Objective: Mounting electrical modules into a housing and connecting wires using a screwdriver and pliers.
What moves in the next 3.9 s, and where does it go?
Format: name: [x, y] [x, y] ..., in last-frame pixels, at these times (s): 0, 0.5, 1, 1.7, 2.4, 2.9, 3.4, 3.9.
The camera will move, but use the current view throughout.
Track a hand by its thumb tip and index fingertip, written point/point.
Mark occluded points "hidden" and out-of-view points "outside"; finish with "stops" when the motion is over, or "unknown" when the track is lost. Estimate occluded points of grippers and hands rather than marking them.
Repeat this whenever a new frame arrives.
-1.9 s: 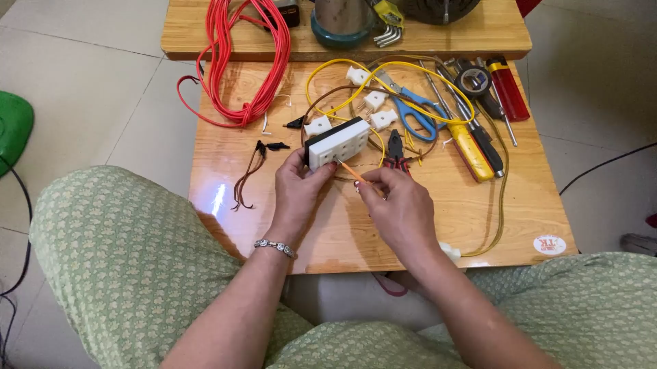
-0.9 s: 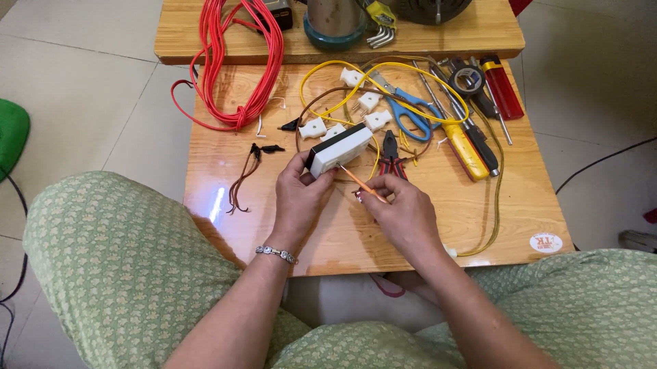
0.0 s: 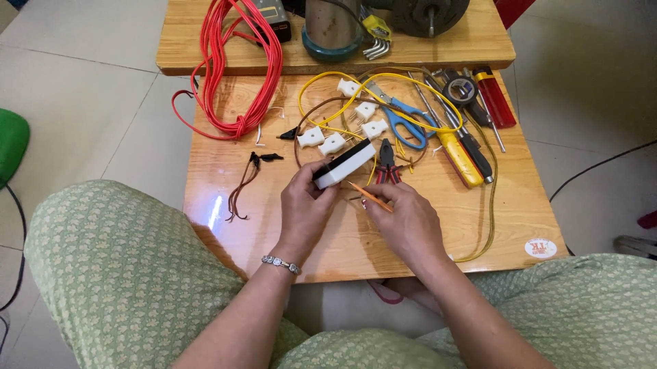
white socket cover: [346, 166] [352, 171] [343, 160] [347, 168] [351, 178] stops
orange tester screwdriver: [371, 197] [373, 200] [367, 199] [390, 178] [387, 178] stops
left hand: [339, 184]/[329, 164] [338, 188]/[338, 165] [337, 179]/[326, 161] [329, 166]/[327, 170] [335, 172]/[333, 181] [336, 174]/[333, 178] [337, 177]/[336, 185] [337, 179]/[336, 183]
right hand: [367, 206]/[367, 194] [367, 206]/[365, 196] [367, 208]/[365, 198] [373, 181]/[395, 170] [369, 187]/[382, 182] stops

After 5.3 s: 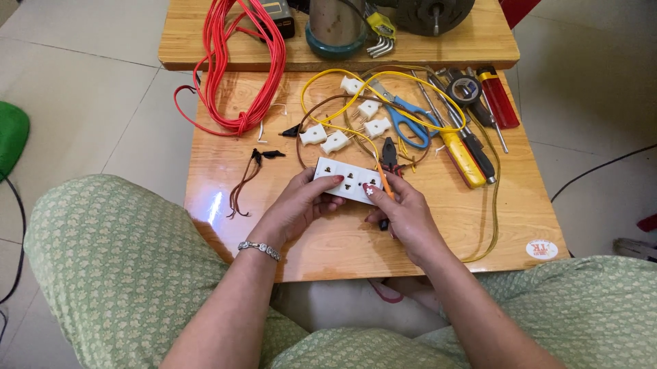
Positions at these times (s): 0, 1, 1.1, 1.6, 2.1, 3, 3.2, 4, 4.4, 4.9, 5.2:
white socket cover: [348, 181] [348, 179] [348, 180] [348, 178] [349, 180] [347, 174] [342, 168] [313, 140] stops
orange tester screwdriver: [385, 181] [386, 180] [386, 181] [386, 180] [387, 181] [388, 177] [387, 178] [387, 187] [393, 183] [399, 174] [384, 181]
red and black pliers: [390, 164] [390, 164] [390, 164] [390, 164] [390, 164] [390, 164] [390, 164] [391, 164] [393, 160] [399, 155] [401, 156]
left hand: [344, 178]/[336, 178] [343, 175]/[338, 178] [344, 176]/[338, 179] [343, 176]/[340, 180] [343, 178]/[339, 179] [339, 171]/[337, 174] [332, 164]/[331, 169] [303, 149]/[302, 155] [302, 150]/[301, 155] [305, 147]/[305, 144] [310, 151]/[307, 144]
right hand: [370, 189]/[381, 177] [370, 188]/[381, 179] [370, 188]/[382, 178] [370, 186]/[381, 177] [370, 188]/[382, 177] [378, 178]/[383, 174] [388, 172]/[383, 174] [375, 205]/[386, 177] [385, 202]/[392, 173] [393, 195]/[399, 168] [382, 194]/[379, 170]

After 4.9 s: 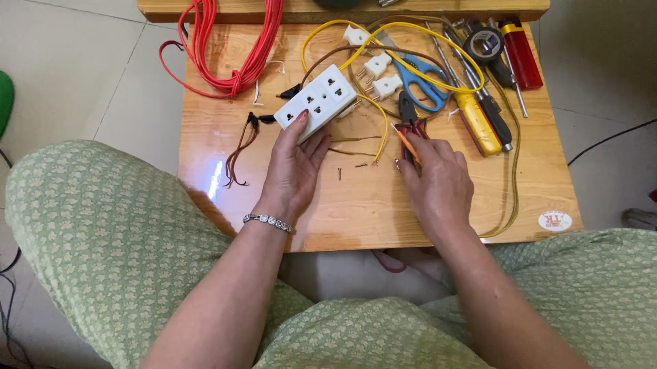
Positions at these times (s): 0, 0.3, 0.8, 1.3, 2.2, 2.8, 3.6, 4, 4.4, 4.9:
white socket cover: [315, 104] [318, 104] [323, 106] [337, 114] [358, 133] [371, 133] [371, 127] [353, 135] [342, 131] [323, 130]
black socket base with brass contacts: hidden hidden hidden [327, 102] [338, 114] [319, 110] [304, 105] [298, 109] [294, 107] [288, 98]
orange tester screwdriver: [408, 145] [391, 152] [397, 153] [388, 171] hidden hidden hidden hidden hidden hidden
left hand: [305, 114]/[306, 111] [312, 118]/[309, 111] [315, 119]/[312, 113] [338, 139]/[321, 115] [344, 137]/[339, 123] [316, 129]/[310, 123] [305, 120]/[290, 104] [288, 119]/[286, 112] [290, 121]/[287, 115] [290, 114]/[281, 104]
right hand: [401, 167]/[407, 138] [389, 166]/[386, 140] [390, 166]/[391, 138] [386, 143]/[394, 131] [351, 128]/[380, 112] [369, 118]/[401, 113] [362, 118]/[406, 112] [343, 123]/[386, 111] [341, 127]/[373, 110] [334, 147]/[343, 106]

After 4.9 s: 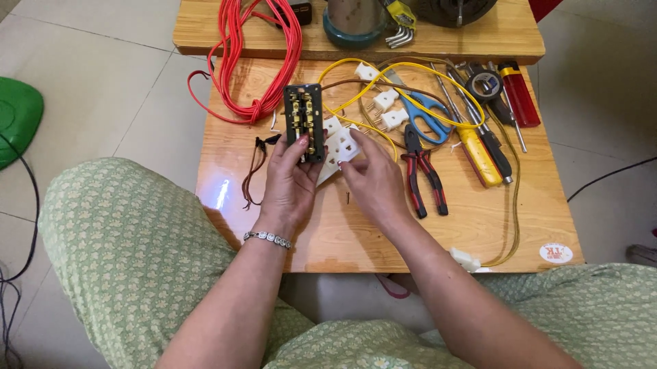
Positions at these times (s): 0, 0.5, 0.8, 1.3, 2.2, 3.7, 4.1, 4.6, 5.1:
white socket cover: [337, 154] [358, 148] stops
black socket base with brass contacts: [304, 123] [312, 118] [344, 131] [330, 132] [329, 146] stops
orange tester screwdriver: hidden [397, 192] [397, 192] [392, 180] [386, 165] [374, 165] stops
left hand: [305, 138]/[297, 128] [310, 134]/[301, 121] [333, 142]/[332, 125] [324, 144]/[320, 129] [341, 157]/[324, 135] [343, 158]/[331, 135] stops
right hand: [344, 169]/[354, 132] [393, 175]/[397, 150] [408, 182]/[408, 167] [384, 201]/[403, 190] [397, 181]/[391, 167] [384, 178]/[385, 172] [383, 179]/[384, 174] [385, 173]/[370, 178] [378, 178]/[373, 173]

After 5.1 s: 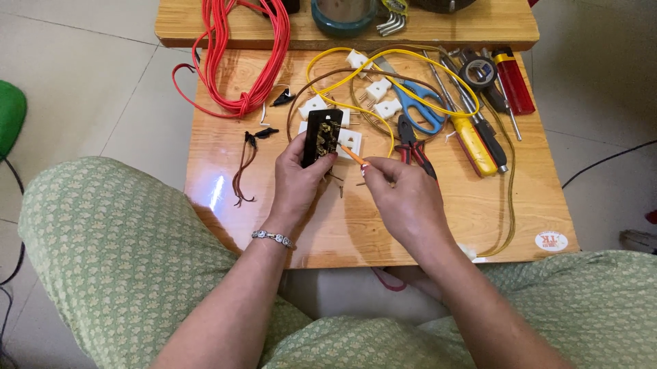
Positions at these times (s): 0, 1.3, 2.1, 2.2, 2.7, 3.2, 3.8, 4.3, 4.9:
right hand: [367, 172]/[363, 167] [367, 169]/[369, 174] [364, 175]/[359, 191] [367, 174]/[357, 188] [368, 173]/[357, 184] [367, 174]/[356, 185] [363, 172]/[361, 190] [366, 175]/[360, 185] [365, 173]/[352, 187]

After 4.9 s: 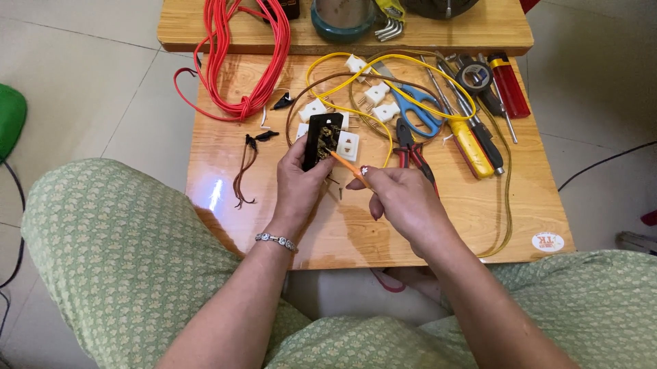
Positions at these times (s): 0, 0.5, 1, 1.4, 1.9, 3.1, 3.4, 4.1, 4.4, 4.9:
orange tester screwdriver: [356, 171] [358, 171] [357, 175] [349, 168] [361, 171] [357, 170] [354, 166] [364, 169] [359, 166] [370, 170]
right hand: [366, 174]/[353, 187] [368, 171]/[352, 184] [364, 174]/[349, 186] [358, 179]/[354, 185] [365, 187]/[367, 176] [367, 187]/[365, 182] [365, 180]/[366, 189] [370, 181]/[371, 171] [372, 178]/[369, 186] [375, 185]/[376, 172]

